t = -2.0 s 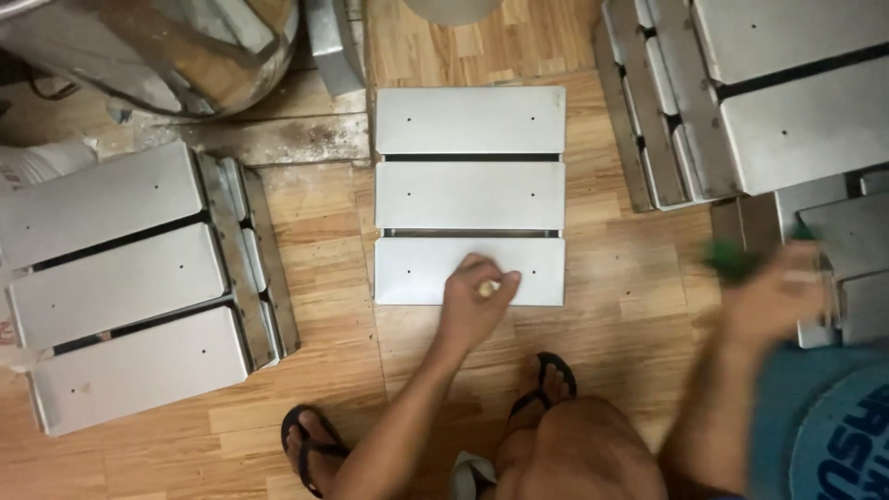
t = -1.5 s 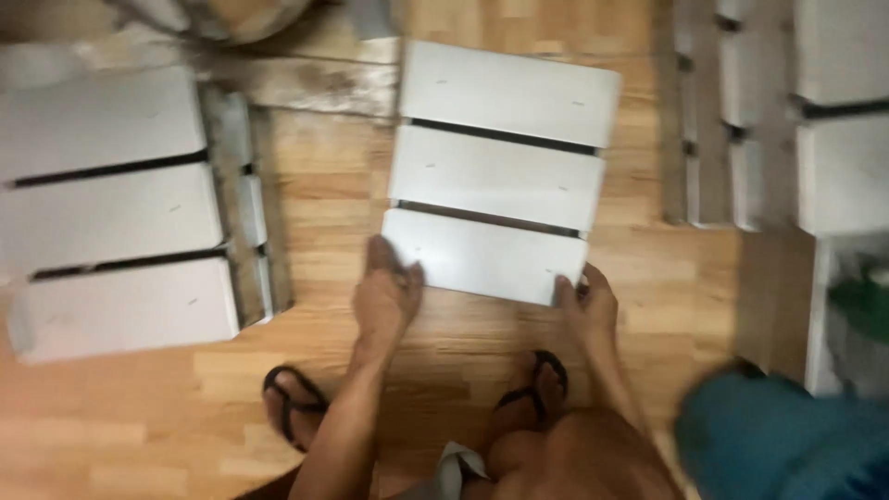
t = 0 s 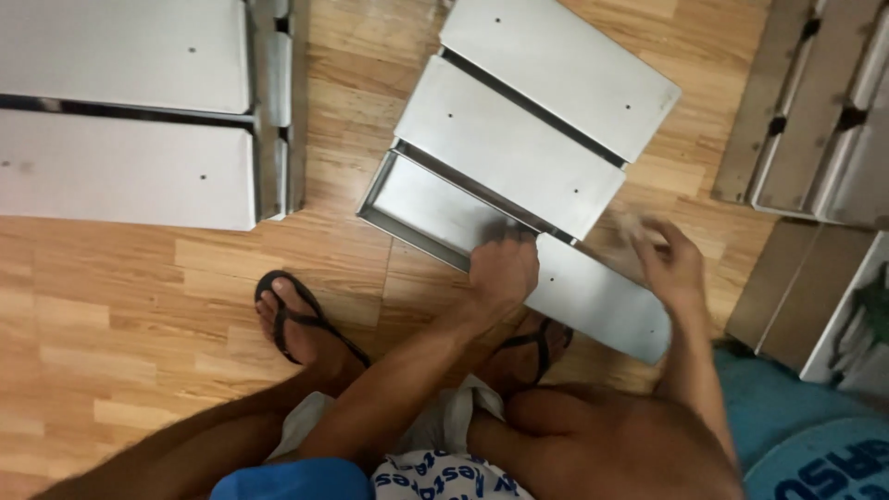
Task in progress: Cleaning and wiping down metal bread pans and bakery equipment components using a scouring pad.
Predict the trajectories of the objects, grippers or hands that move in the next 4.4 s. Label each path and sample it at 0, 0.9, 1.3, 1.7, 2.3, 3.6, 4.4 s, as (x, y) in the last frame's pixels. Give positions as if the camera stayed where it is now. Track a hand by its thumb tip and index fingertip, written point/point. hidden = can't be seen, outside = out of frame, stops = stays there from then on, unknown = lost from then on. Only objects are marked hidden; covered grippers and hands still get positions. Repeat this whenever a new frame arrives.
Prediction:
flat metal sliding pan lid: (597, 299) (597, 299) (597, 299) (597, 299) (597, 299) (597, 299) (634, 300)
small yellowish sponge: (632, 228) (740, 267) (665, 232) (553, 179) (384, 182) hidden hidden
left hand: (527, 253)/(519, 261) (545, 250)/(523, 247) (548, 175)/(587, 160) (555, 187)/(550, 193) (364, 180)/(365, 181) (367, 179)/(369, 181) (586, 319)/(582, 295)
right hand: (634, 231)/(641, 219) (734, 261)/(745, 275) (616, 182)/(624, 138) (556, 183)/(566, 140) (392, 195)/(389, 172) (472, 247)/(481, 247) (669, 335)/(678, 324)

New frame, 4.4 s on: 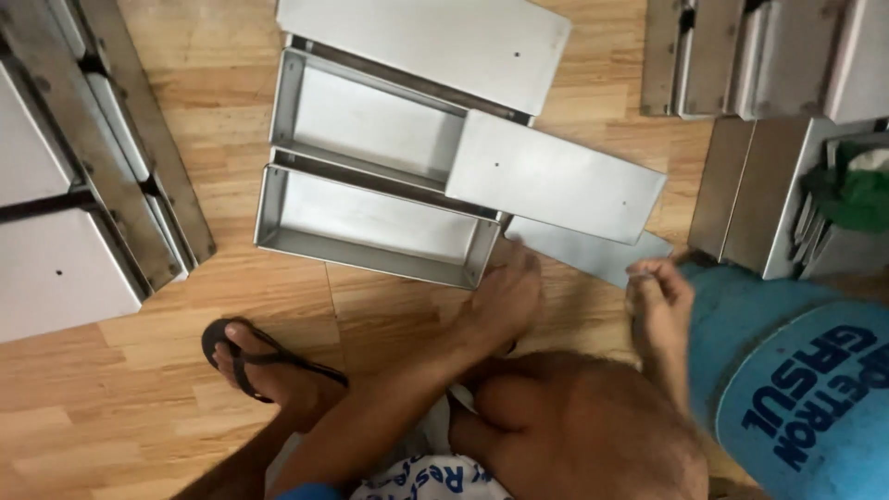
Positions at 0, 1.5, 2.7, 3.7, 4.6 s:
flat metal sliding pan lid: (586, 253) (547, 284) (355, 221) stops
flat metal sliding pan lid: (556, 178) (556, 178) (444, 154) (379, 125) (379, 125)
flat metal sliding pan lid: (428, 39) (428, 39) (428, 39) (591, 110) (568, 114)
left hand: (542, 287)/(534, 262) (452, 262)/(445, 266) (320, 124)/(292, 105) (544, 149)/(529, 81) (526, 159)/(528, 130)
right hand: (631, 276)/(637, 263) (603, 313)/(622, 312) (618, 250)/(616, 230) (663, 179)/(665, 178) outside

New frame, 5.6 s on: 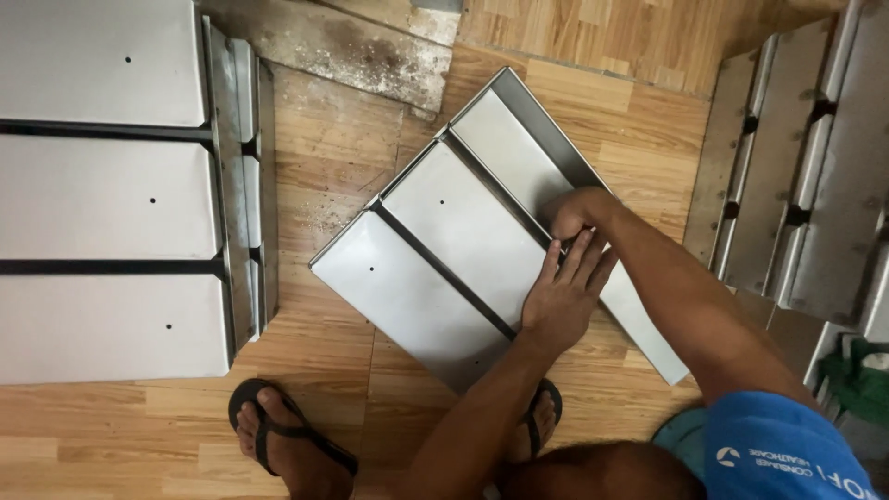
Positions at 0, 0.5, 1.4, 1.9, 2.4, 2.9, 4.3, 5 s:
three-compartment metal bread pan: (476, 236) (467, 233) (473, 241) (472, 238) (480, 254) (499, 268) (553, 303) (529, 284)
flat metal sliding pan lid: (413, 306) (413, 306) (413, 306) (413, 306) (413, 306) (427, 321) (319, 354) (288, 369)
flat metal sliding pan lid: (467, 232) (467, 232) (467, 232) (467, 232) (467, 232) (497, 258) (403, 229) (362, 238)
flat metal sliding pan lid: (642, 312) (642, 312) (642, 312) (658, 296) (538, 177) (552, 189) (522, 92) (471, 89)
green and white scouring pad: (854, 375) (854, 375) (854, 375) (854, 375) (854, 375) (854, 375) (800, 328) (460, 316)
small yellowish sponge: (459, 131) (450, 143) (477, 100) (661, 234) (625, 318) hidden hidden hidden
left hand: (593, 297)/(614, 255) (604, 294)/(605, 268) (600, 301)/(602, 270) (610, 301)/(603, 241) (431, 135)/(405, 99) (441, 187)/(409, 166) (489, 332)/(447, 217) (452, 309)/(431, 237)
right hand: (574, 248)/(572, 248) (454, 137)/(443, 132) (473, 144)/(474, 146) (672, 238)/(657, 221) (645, 317)/(629, 302) (570, 323)/(568, 309) (781, 352)/(786, 324) (496, 407)/(498, 399)

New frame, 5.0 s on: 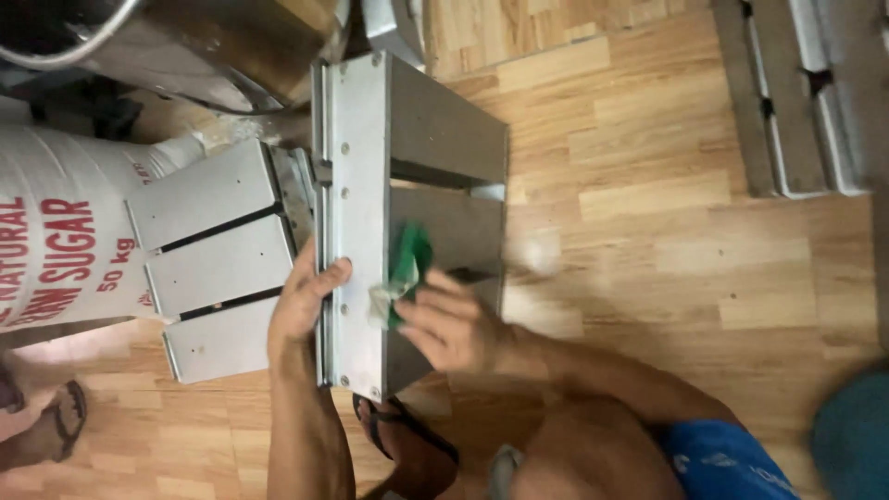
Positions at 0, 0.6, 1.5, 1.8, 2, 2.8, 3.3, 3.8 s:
three-compartment metal bread pan: (403, 229) (451, 232) (509, 202) (510, 191) (507, 190) (507, 192) (500, 183) (502, 186)
flat metal sliding pan lid: (321, 340) (390, 359) (428, 349) (427, 345) (435, 346) (448, 334) (446, 315) (456, 308)
flat metal sliding pan lid: (318, 233) (358, 247) (401, 220) (398, 214) (402, 219) (419, 201) (422, 186) (431, 185)
flat metal sliding pan lid: (320, 118) (353, 123) (427, 63) (419, 64) (421, 63) (415, 57) (405, 45) (403, 51)
green and white scouring pad: (403, 275) (451, 144) (516, 18) (565, 108) (524, 62) (570, 169) (558, 183) (559, 211)
left hand: (348, 258)/(346, 219) (393, 273)/(378, 244) (465, 237)/(468, 242) (458, 233)/(458, 195) (466, 241)/(467, 202) (468, 234)/(446, 176) (467, 218)/(435, 151) (471, 223)/(436, 156)
right hand: (398, 326)/(394, 318) (450, 158)/(440, 137) (528, 22)/(510, 13) (570, 107)/(562, 94) (531, 96)/(513, 74) (577, 176)/(565, 184) (567, 207)/(555, 204) (569, 228)/(554, 226)

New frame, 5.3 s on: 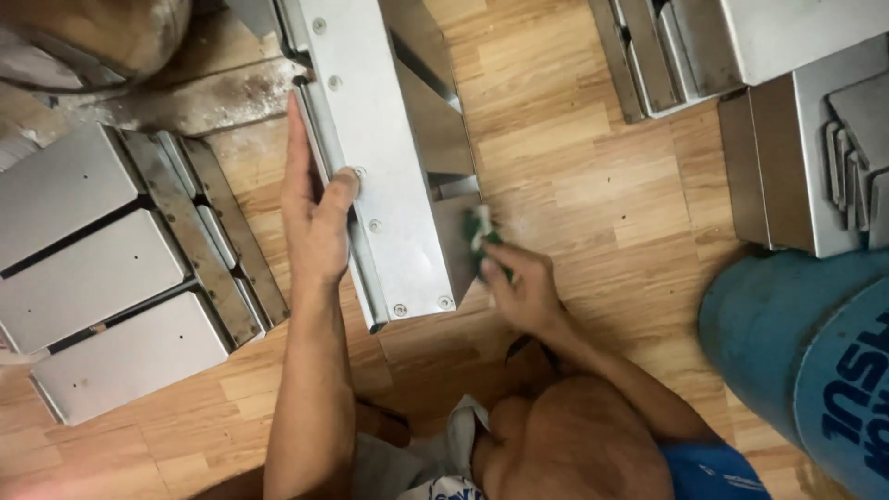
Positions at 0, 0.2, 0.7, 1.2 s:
flat metal sliding pan lid: (278, 21) (285, 34) (262, 24) (272, 39)
green and white scouring pad: (479, 236) (475, 214) (479, 194) (481, 245)
right hand: (485, 262)/(476, 240) (488, 245)/(475, 235) (481, 209)/(478, 204) (480, 276)/(470, 264)

